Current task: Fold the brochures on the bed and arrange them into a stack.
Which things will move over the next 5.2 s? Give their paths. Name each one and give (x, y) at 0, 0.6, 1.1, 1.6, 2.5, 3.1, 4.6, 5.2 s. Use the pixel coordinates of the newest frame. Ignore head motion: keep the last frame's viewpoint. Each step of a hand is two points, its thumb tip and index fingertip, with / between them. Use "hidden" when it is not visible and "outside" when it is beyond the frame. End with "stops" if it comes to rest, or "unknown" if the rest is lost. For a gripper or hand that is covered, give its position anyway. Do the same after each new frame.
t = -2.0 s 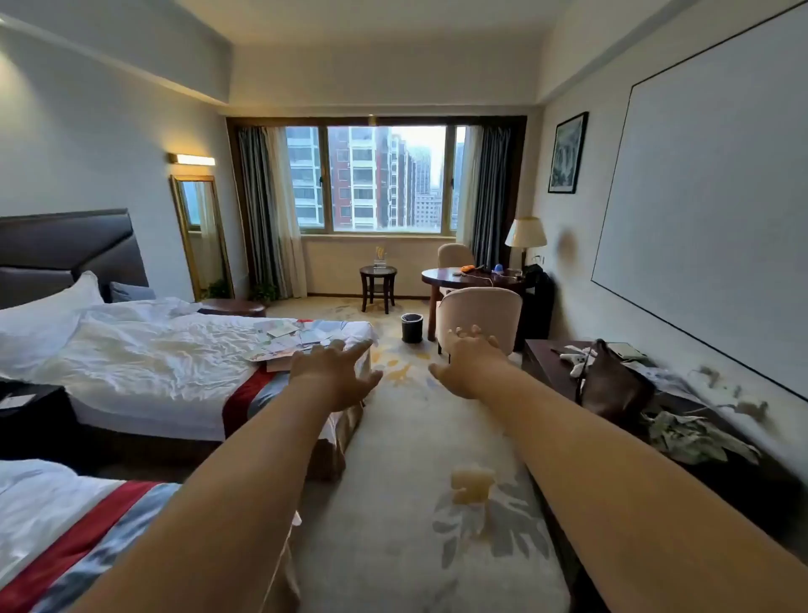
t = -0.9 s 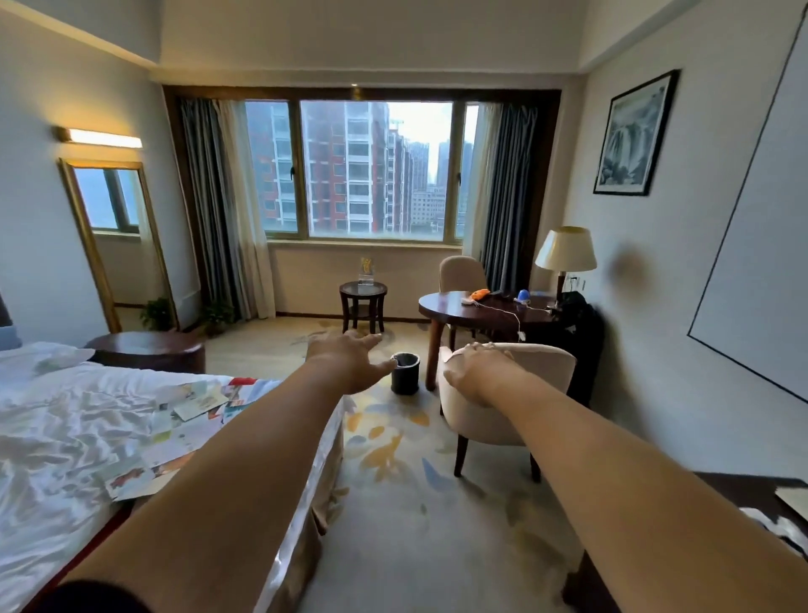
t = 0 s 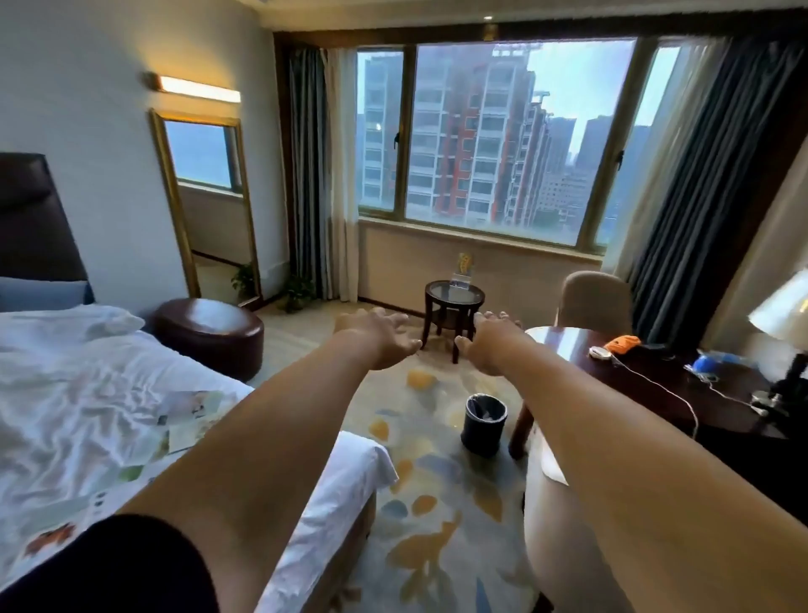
light blue brochure with teal horseman silhouette: hidden (222, 478) (222, 478) (222, 478) (222, 478) (215, 483) (183, 498) (183, 509)
lilac fold-out food brochure with crab cover: (148, 500) (148, 500) (148, 500) (148, 500) (148, 500) (148, 500) (160, 483) (156, 485)
left hand: (424, 339)/(404, 312) (200, 303)/(179, 287) (127, 330)/(90, 324) (118, 355)/(81, 354) (225, 479)/(200, 477) (202, 510)/(200, 475) (225, 492)/(189, 484) (223, 510)/(189, 497)
right hand: (457, 336)/(478, 312) (222, 294)/(226, 273) (139, 314)/(128, 296) (127, 341)/(118, 325) (228, 472)/(214, 468) (225, 472)/(221, 470) (222, 437)/(195, 436) (219, 442)/(202, 435)

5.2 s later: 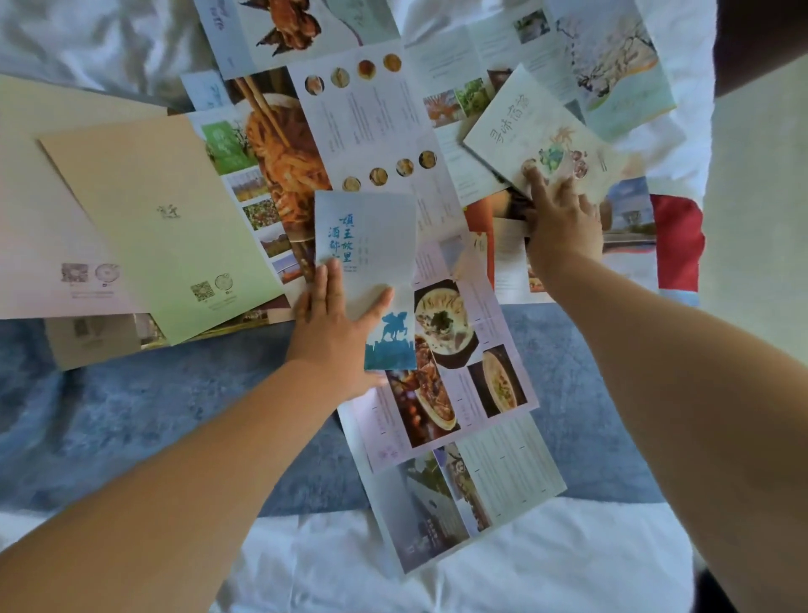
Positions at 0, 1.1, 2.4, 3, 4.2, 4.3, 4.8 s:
light blue brochure with teal horseman silhouette: (366, 281) (333, 313) (293, 360) (284, 363) (286, 362) (286, 364) (291, 356)
cream booklet with food illustration: (545, 145) (415, 316) (412, 366) (416, 367) (378, 361) (380, 361) (352, 321)
lilac fold-out food brochure with crab cover: (372, 190) (356, 204) (327, 267) stops
left hand: (395, 373)/(389, 277) (346, 416)/(360, 319) (344, 425)/(304, 362) (321, 420)/(286, 361) (363, 448)/(309, 362) (363, 454)/(310, 362) (326, 436)/(326, 366)
right hand: (540, 218)/(539, 167) (394, 374)/(394, 309) (409, 404)/(479, 347) (429, 413)/(478, 368) (371, 424)/(400, 364) (373, 423)/(402, 365) (331, 424)/(348, 358)

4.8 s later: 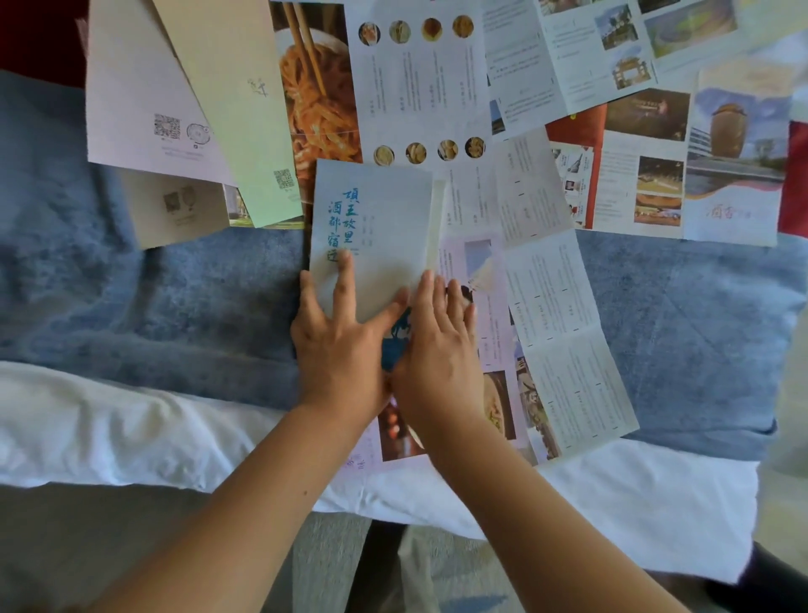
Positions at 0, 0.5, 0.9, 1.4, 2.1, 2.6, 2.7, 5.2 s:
light blue brochure with teal horseman silhouette: (370, 263) (359, 289) (113, 386) outside outside outside outside outside
cream booklet with food illustration: (436, 234) (421, 254) (171, 319) outside outside (16, 140) (14, 141) (3, 206)
lilac fold-out food brochure with crab cover: (417, 145) (417, 145) (417, 145) (417, 145) (417, 145) (417, 145) (417, 145) (348, 269)
left hand: (398, 351)/(408, 275) (349, 368)/(356, 282) (175, 497)/(119, 373) outside outside outside outside (393, 356)/(391, 322)
right hand: (409, 337)/(432, 270) (392, 351)/(408, 293) (164, 435)/(147, 363) outside outside (3, 281)/outside outside (329, 269)/(310, 203)

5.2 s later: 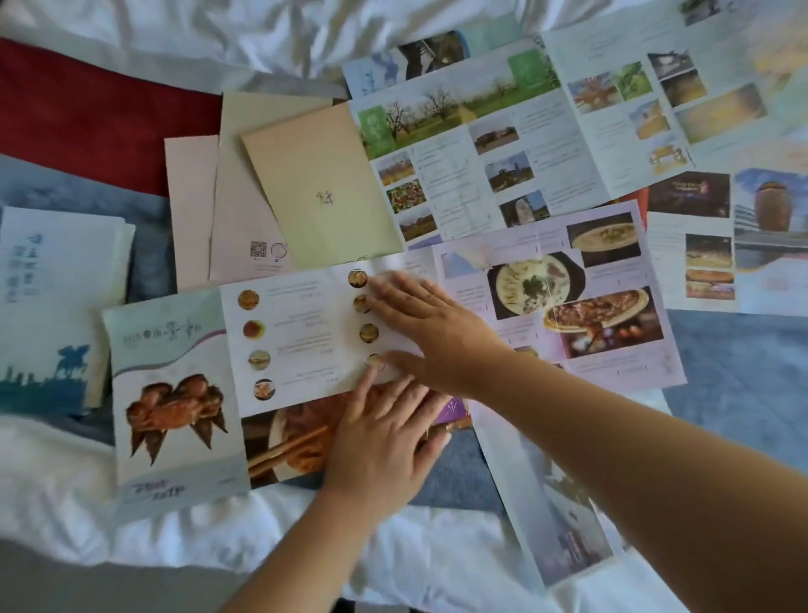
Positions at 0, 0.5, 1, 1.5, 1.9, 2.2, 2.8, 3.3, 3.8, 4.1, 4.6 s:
lilac fold-out food brochure with crab cover: (404, 348) (404, 349) (406, 347) (411, 345) (404, 347) (400, 351) (384, 345) (399, 348) (424, 352) (396, 396) (398, 385)
left hand: (451, 436)/(445, 397) (298, 390)/(274, 329) (272, 376)/(199, 322) (243, 369)/(156, 330) (256, 383)/(163, 340) (228, 396)/(139, 357) (201, 393)/(152, 355) (247, 400)/(184, 346) (270, 364)/(214, 301) (301, 278)/(284, 224) (488, 484)/(465, 415)
right hand: (387, 349)/(370, 288) (449, 329)/(463, 273) (470, 336)/(489, 280) (469, 335)/(487, 280) (376, 374)/(377, 318) (298, 410)/(298, 347) (245, 384)/(263, 319) (302, 376)/(293, 321) (399, 376)/(407, 321) (381, 418)/(368, 385) (347, 298)/(314, 255)

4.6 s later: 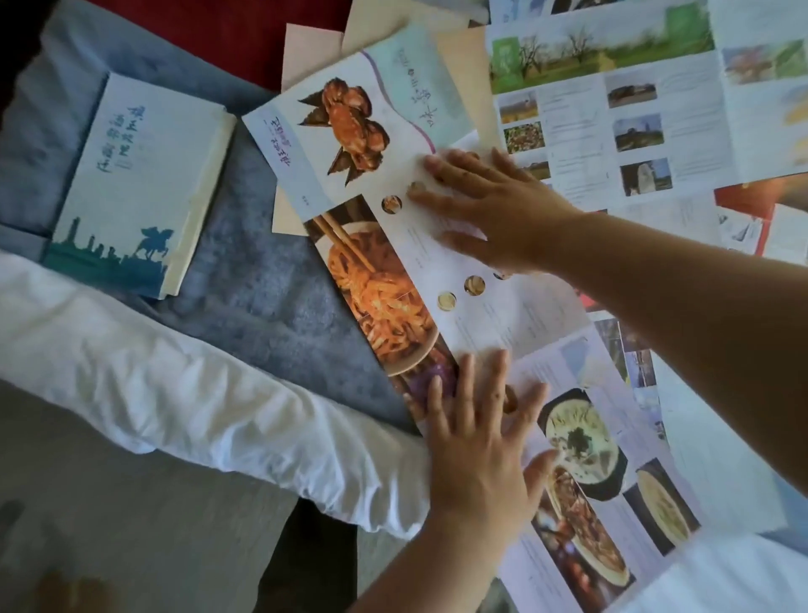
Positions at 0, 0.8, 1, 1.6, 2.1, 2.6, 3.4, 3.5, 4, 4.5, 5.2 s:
lilac fold-out food brochure with crab cover: (473, 335) (458, 399) (454, 385) (484, 299) (472, 288) (461, 283) (437, 254) (443, 259) (562, 280) (588, 296) (441, 260)
left hand: (562, 447)/(545, 375) (395, 255)/(404, 191) (389, 267)/(397, 200) (442, 338)/(404, 276) (390, 310)/(365, 215) (277, 273)/(226, 205) (306, 263)/(258, 190) (326, 275)/(282, 189) (441, 285)/(419, 198) (481, 305)/(453, 240) (332, 272)/(306, 205)
right hand: (444, 233)/(417, 182) (512, 385)/(478, 342) (507, 343)/(483, 299) (548, 280)/(594, 243) (538, 306)/(602, 290) (448, 289)/(472, 231) (352, 282)/(374, 225) (370, 273)/(384, 222) (547, 299)/(580, 248) (567, 325)/(601, 268) (482, 313)/(499, 255)

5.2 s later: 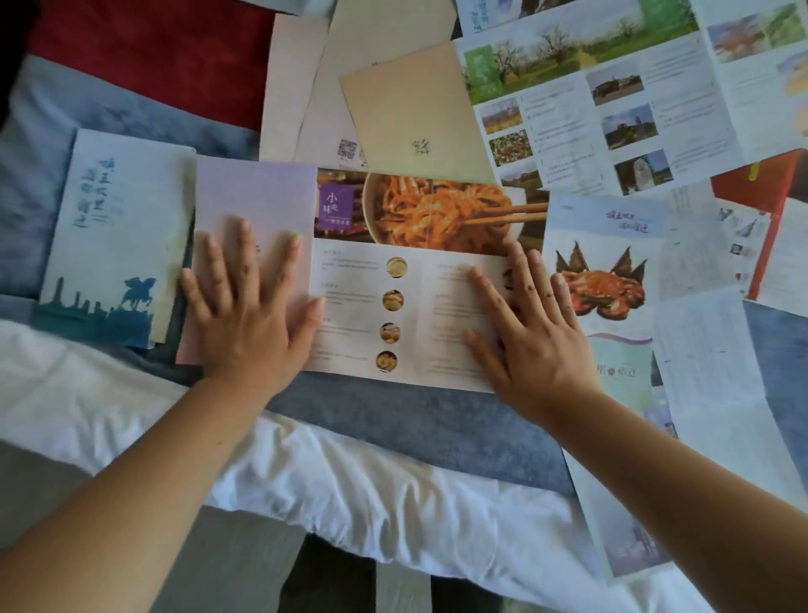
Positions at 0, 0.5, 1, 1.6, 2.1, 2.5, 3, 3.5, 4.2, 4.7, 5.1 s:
lilac fold-out food brochure with crab cover: (427, 278) (398, 274) (443, 275) (530, 282) (537, 285) (539, 283) (475, 264) (346, 237) (324, 243) (207, 225) (110, 227)
left hand: (318, 302)/(285, 238) (301, 298)/(246, 232) (381, 295)/(336, 215) (514, 311)/(494, 230) (532, 316)/(514, 254) (537, 321)/(526, 251) (501, 293)/(457, 217) (303, 241)/(295, 168) (308, 269)/(297, 222) (166, 242)/(161, 195) (59, 238)/(43, 183)
right hand: (475, 328)/(486, 266) (454, 313)/(470, 253) (482, 316)/(489, 259) (566, 341)/(589, 280) (568, 339)/(592, 283) (565, 332)/(592, 278) (489, 293)/(508, 235) (340, 266)/(363, 196) (322, 278)/(325, 230) (232, 292)/(209, 231) (106, 279)/(123, 217)

